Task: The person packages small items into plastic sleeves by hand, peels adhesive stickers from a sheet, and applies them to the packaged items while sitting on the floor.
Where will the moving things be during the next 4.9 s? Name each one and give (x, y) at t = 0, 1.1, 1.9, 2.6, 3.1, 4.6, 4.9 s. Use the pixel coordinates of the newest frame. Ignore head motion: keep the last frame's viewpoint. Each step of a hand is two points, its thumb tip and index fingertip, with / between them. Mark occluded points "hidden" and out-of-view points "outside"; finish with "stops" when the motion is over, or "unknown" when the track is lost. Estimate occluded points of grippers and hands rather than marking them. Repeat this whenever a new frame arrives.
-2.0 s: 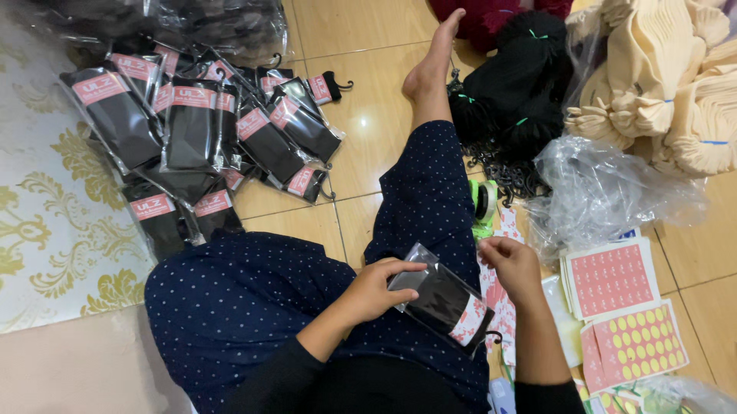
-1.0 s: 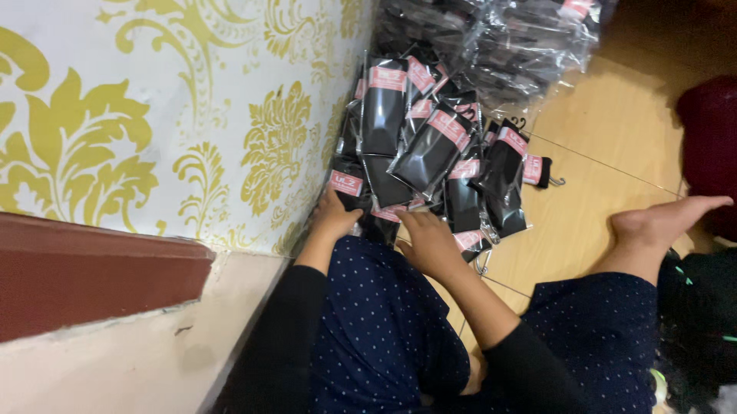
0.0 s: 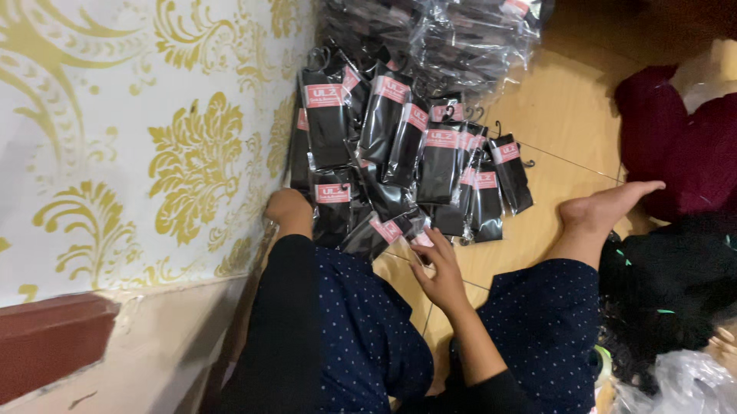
stack of clear plastic sleeves: hidden (360, 175) (452, 310) (452, 299) (469, 297) stops
black socks with pink label and hook: (493, 162) (493, 162) (493, 162) (497, 154) (539, 133) (473, 409) outside
left hand: (289, 199)/(284, 201) (298, 237)/(291, 213) (439, 321)/(435, 299) (434, 290)/(435, 278) (454, 303)/(448, 291) (464, 368)/(458, 362) (477, 379)/(473, 367)
right hand: (412, 264)/(411, 248) (446, 211)/(443, 189) (500, 284)/(506, 274) (493, 161)/(487, 187) (541, 152)/(548, 158) (480, 396)/(519, 358) outside/(513, 370)

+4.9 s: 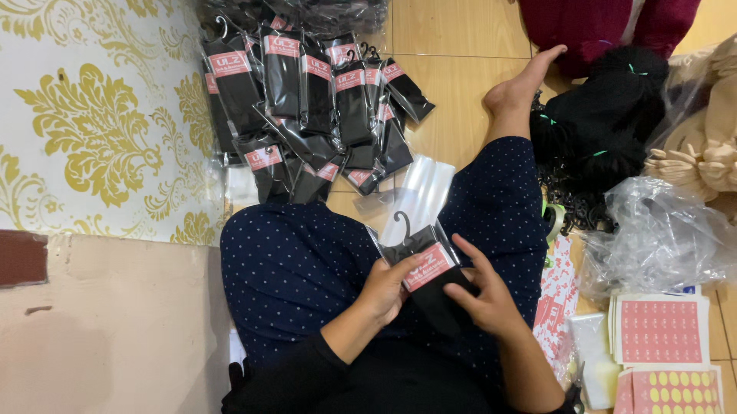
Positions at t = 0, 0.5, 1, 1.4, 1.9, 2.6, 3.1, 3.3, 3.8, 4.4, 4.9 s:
stack of clear plastic sleeves: (421, 195) (421, 195) (421, 195) (421, 195) (421, 195) (421, 195) (421, 195) (421, 195) (421, 195) (422, 205) (408, 205)
black socks with pink label and hook: (433, 279) (451, 283) (479, 333) (467, 310) (491, 290) (488, 297) (487, 291) (491, 286) (282, 89) stops
clear plastic sleeve: (397, 228) (432, 253) (472, 321) (460, 302) (485, 272) (478, 290) (479, 287) (484, 278) (282, 89) stops
left hand: (426, 252)/(425, 247) (413, 248)/(439, 260) (478, 291)/(474, 285) (437, 242)/(436, 244) (507, 289)/(497, 268) (485, 272)/(484, 237) (471, 281)/(482, 256) (496, 295)/(506, 262) (388, 211)/(386, 183) (414, 221)/(395, 207) (407, 216)/(399, 198)
right hand: (441, 289)/(454, 233) (448, 268)/(468, 220) (472, 273)/(476, 260) (488, 287)/(492, 278) (523, 266)/(530, 244) (547, 247)/(557, 248) (546, 264)/(545, 264) (490, 281)/(500, 245) (484, 259)/(489, 248) (419, 228)/(437, 210) (422, 221)/(429, 204)

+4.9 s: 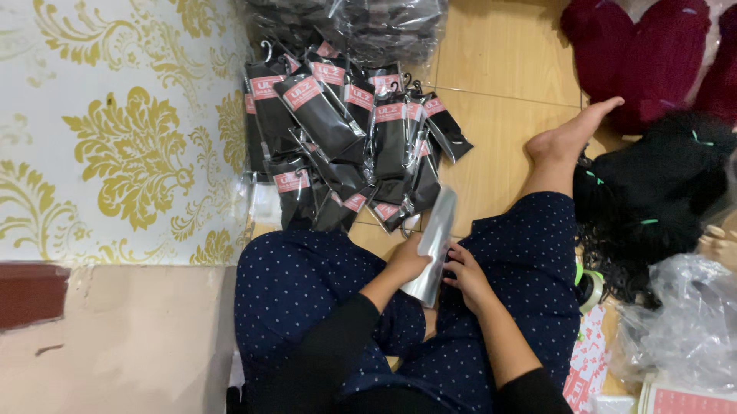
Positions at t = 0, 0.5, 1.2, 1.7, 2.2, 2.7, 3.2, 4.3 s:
stack of clear plastic sleeves: (432, 245) (269, 188) stops
pink sticker sheet: hidden hidden hidden hidden (482, 301) (451, 307) (411, 266) (393, 347)
pink sticker sheet with yellow ovals: outside outside outside outside outside outside outside (447, 237)
left hand: (430, 258)/(423, 236) (269, 214)/(252, 193) (252, 240)/(249, 228) (287, 249)/(279, 234) (431, 291)/(426, 263) (400, 293)/(391, 255) (370, 263)/(354, 230) (410, 307)/(349, 250)
right hand: (445, 265)/(453, 246) (443, 266)/(448, 248) outside (539, 137)/(547, 147) (443, 370)/(444, 340) (540, 315)/(552, 293) (634, 114)/(610, 107) (429, 321)/(483, 286)

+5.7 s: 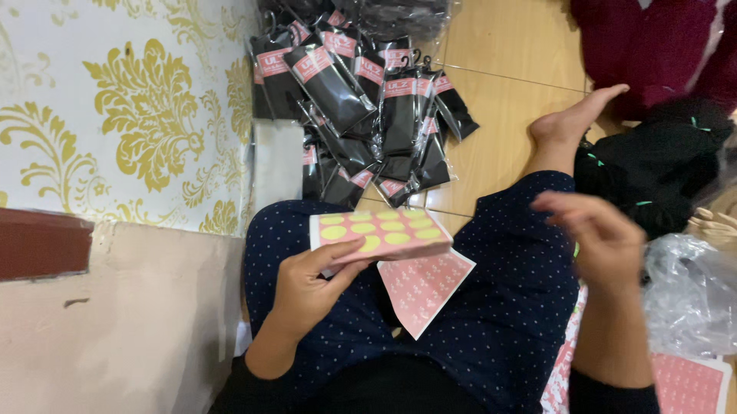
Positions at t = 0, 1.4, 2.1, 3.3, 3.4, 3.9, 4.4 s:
pink sticker sheet with yellow ovals: (380, 235) (382, 222) (346, 202) (365, 245) (375, 242) (380, 281) (411, 252)
left hand: (364, 266)/(360, 244) (375, 267)/(373, 234) (362, 256)/(352, 234) (332, 314)/(322, 282) (335, 312)/(329, 287) (368, 309)/(368, 293) (380, 304)/(379, 281)
right hand: (581, 215)/(564, 208) (637, 91)/(604, 99) (483, 185)/(480, 166) (423, 294)/(434, 280) (432, 292)/(439, 291) (429, 312)/(434, 317) (409, 314)/(433, 394)

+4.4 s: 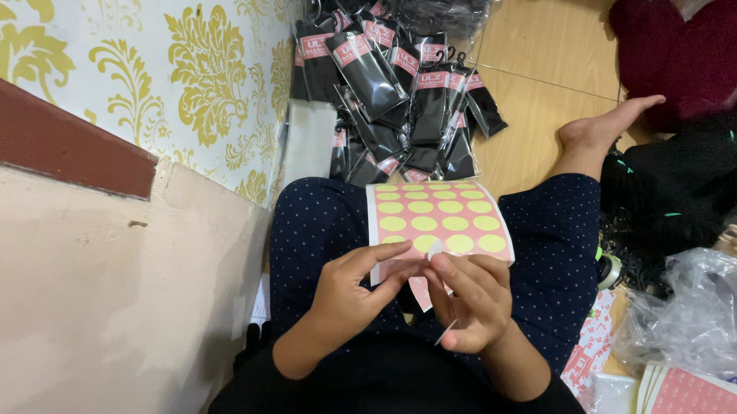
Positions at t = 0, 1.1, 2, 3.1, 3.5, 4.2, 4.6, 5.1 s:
packaged black socks with pink label: (430, 106) (430, 106) (455, 96) (494, 136) (499, 163) (554, 145) stops
pink sticker sheet with yellow ovals: (438, 224) (441, 261) (445, 248) stops
packaged black socks with pink label: hidden hidden hidden (451, 126) (451, 126) (494, 166) (514, 172) (526, 154)
packaged black socks with pink label: hidden hidden hidden hidden hidden (455, 126) (455, 126) (444, 140)
left hand: (403, 270)/(406, 246) (418, 301)/(424, 274) (462, 117)/(430, 91) (475, 160)/(472, 128) (494, 177)/(484, 140) (486, 166)/(497, 142) (499, 178)/(505, 148) (442, 166)/(428, 125)
right hand: (432, 280)/(454, 341) (481, 249)/(513, 234) (495, 222)/(503, 203) (483, 169)/(501, 146) (504, 179)/(571, 161) (494, 191)/(506, 162) (497, 197)/(553, 160) (506, 190)/(527, 172)

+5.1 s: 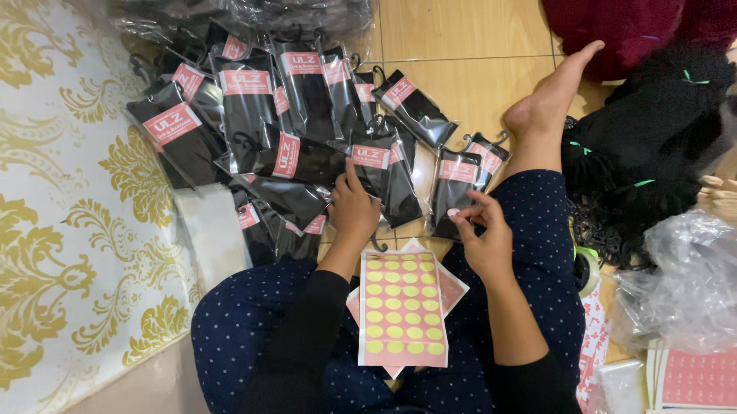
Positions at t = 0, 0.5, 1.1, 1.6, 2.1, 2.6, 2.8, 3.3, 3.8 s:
pink sticker sheet with yellow ovals: (402, 309) (402, 309) (402, 309) (402, 309) (402, 309) (402, 309) (402, 309) (385, 313) (392, 320)
packaged black socks with pink label: (368, 176) (413, 207) (460, 197) (454, 184) stops
packaged black socks with pink label: (400, 184) (400, 184) (400, 184) (404, 182) (457, 207) (456, 197) (480, 187) stops
left hand: (377, 200)/(346, 161) (416, 205)/(402, 187) (422, 196)/(404, 172) (393, 188)/(387, 173) (430, 206)/(429, 187) (438, 214)/(434, 184) (404, 238)/(384, 199) (369, 278)/(364, 233) (376, 292)/(373, 249)
right hand: (453, 218)/(470, 193) (422, 238)/(434, 194) (463, 218)/(521, 182) (443, 228)/(440, 221) (443, 233)/(438, 219) (449, 226)/(497, 196) (470, 212)/(511, 193) (437, 281)/(451, 255) (409, 301)/(429, 263)

